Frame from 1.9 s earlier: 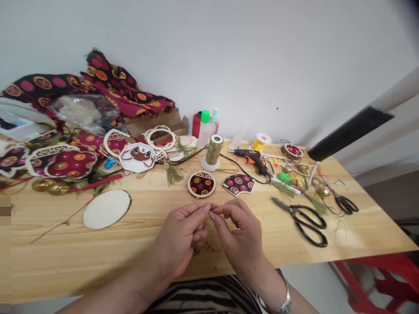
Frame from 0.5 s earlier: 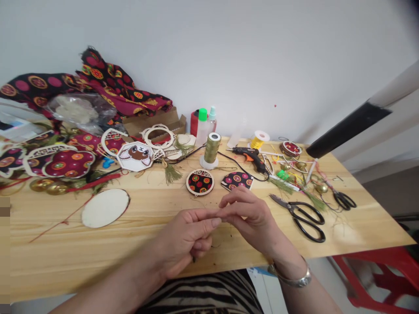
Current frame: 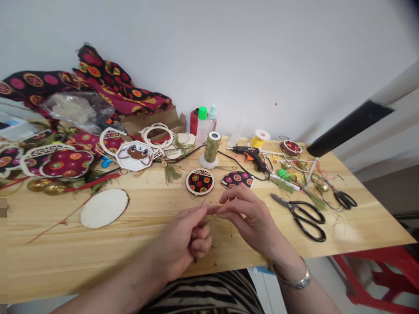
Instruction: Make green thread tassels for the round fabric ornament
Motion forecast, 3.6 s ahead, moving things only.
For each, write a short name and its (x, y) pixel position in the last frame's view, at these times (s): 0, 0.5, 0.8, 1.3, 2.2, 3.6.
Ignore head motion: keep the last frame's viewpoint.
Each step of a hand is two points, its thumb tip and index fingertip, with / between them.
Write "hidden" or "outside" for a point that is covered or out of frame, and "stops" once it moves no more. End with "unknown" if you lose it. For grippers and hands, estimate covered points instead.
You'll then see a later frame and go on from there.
green thread tassel: (207, 221) (213, 218) (215, 217) (198, 246) (214, 213) (200, 212)
left hand: (208, 203)/(221, 211) (215, 211)/(219, 222) (217, 212)/(218, 223) (218, 209)/(217, 221) (214, 210)/(221, 214) unknown
right hand: (224, 210)/(217, 215) (225, 208)/(221, 219) (227, 207)/(222, 217) (218, 212)/(214, 204) (219, 204)/(221, 210) (199, 202)/(183, 197)

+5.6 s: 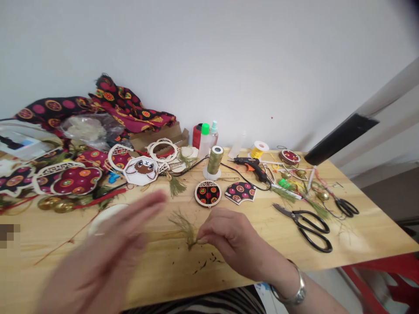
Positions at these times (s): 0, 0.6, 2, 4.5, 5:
green thread tassel: (187, 231) (183, 221) (176, 253) (189, 263) (189, 260)
large black scissors: (304, 225) (304, 225) (304, 225) (248, 261) (241, 262)
left hand: (143, 229)/(142, 203) (199, 240)/(209, 223) (187, 228)/(188, 240) (203, 226)/(205, 231) (201, 227)/(204, 235)
right hand: (205, 234)/(198, 245) (205, 239)/(200, 247) (214, 176)/(206, 176) (248, 302)/(237, 254) unknown

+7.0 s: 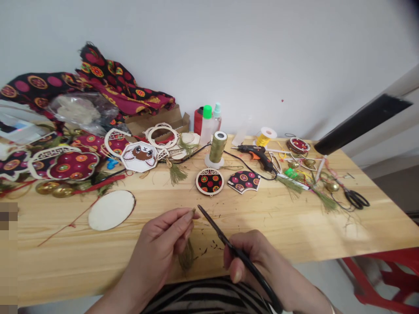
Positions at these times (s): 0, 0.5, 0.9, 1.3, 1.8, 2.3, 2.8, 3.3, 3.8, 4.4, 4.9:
green thread tassel: (187, 249) (194, 253) (189, 250) (189, 250) (193, 251) (193, 251) (197, 250) (198, 250) (204, 239) (199, 252) (199, 257)
large black scissors: (238, 254) (238, 261) (277, 234) (306, 220) stops
left hand: (194, 215)/(198, 215) (204, 211)/(203, 222) (190, 205)/(190, 215) (191, 204)/(192, 212) (195, 203)/(197, 211) (193, 202)/(195, 210) (202, 206)/(199, 212) (200, 205)/(199, 215) (209, 217)/(206, 232) (207, 210)/(210, 221) (209, 217)/(212, 233)
right hand: (221, 268)/(231, 278) (245, 268)/(230, 298) (268, 240)/(279, 245) (301, 224)/(309, 234) (264, 209)/(258, 213) (208, 226)/(207, 239) (217, 217)/(211, 221) (213, 229)/(203, 229) (212, 214)/(212, 221) (209, 238)/(200, 246) (215, 217)/(211, 222)

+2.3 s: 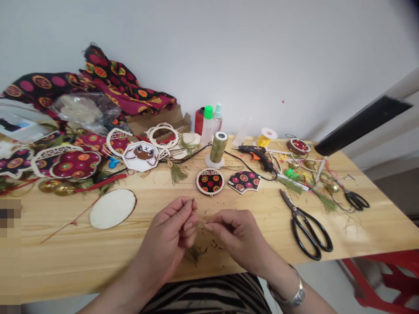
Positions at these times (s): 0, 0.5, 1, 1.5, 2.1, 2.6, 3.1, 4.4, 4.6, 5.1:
green thread tassel: (193, 249) (197, 249) (198, 249) (204, 237) (199, 251) (199, 256) (199, 254) (205, 244) (205, 244) (207, 234)
left hand: (194, 202)/(195, 210) (202, 206)/(200, 212) (200, 205)/(200, 214) (210, 216)/(206, 231) (208, 209)/(211, 220) (209, 216)/(212, 232) (208, 215)/(212, 228) (214, 216)/(220, 230) (213, 220)/(220, 227) (204, 211)/(221, 216)
right hand: (208, 225)/(207, 238) (217, 217)/(211, 220) (213, 228)/(203, 229) (213, 213)/(212, 221) (209, 237)/(200, 245) (216, 217)/(211, 221) (215, 218)/(213, 207) (219, 215)/(219, 222) stops

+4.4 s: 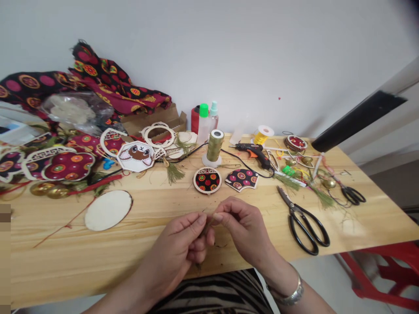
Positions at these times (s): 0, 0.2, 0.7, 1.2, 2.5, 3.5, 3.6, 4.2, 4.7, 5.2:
green thread tassel: (202, 243) (202, 244) (204, 233) (206, 234) (212, 227) hidden hidden (205, 226) (195, 242) (198, 240)
left hand: (210, 215)/(216, 229) (209, 218)/(216, 225) (200, 210)/(217, 215) (205, 218)/(212, 201) (212, 220)/(209, 194) (215, 229)/(213, 200) (213, 227)/(213, 200) (218, 226)/(218, 206) (197, 206)/(199, 192) (200, 208)/(202, 198)
right hand: (216, 213)/(216, 221) (216, 213)/(216, 221) (217, 212)/(216, 220) (218, 212)/(216, 218) (218, 229)/(213, 216) (214, 226)/(217, 236) (213, 224)/(216, 236) (214, 218)/(213, 232) (233, 230)/(222, 232) (221, 261)/(221, 272)

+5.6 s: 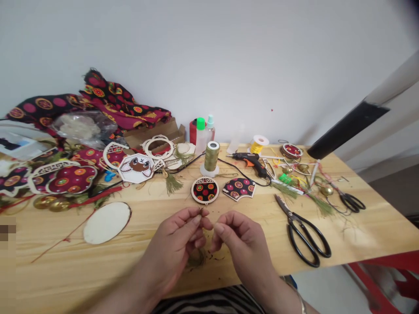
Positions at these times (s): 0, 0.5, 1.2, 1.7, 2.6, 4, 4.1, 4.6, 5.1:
green thread tassel: (198, 245) (199, 249) (197, 250) (198, 252) (201, 258) (200, 264) (200, 264) (213, 219) (192, 227)
left hand: (206, 215)/(209, 213) (205, 214)/(205, 216) (205, 215)/(206, 217) (210, 220)/(211, 224) (215, 225)/(215, 236) (218, 230)/(218, 248) (218, 232)/(218, 248) (215, 229)/(222, 233) (199, 213)/(201, 209)
right hand: (214, 224)/(216, 232) (224, 220)/(221, 225) (217, 228)/(213, 226) (215, 234)/(213, 242) (218, 222)/(215, 228) (215, 224)/(220, 229) (215, 223)/(221, 228) (223, 208)/(213, 206) (205, 211)/(186, 206)

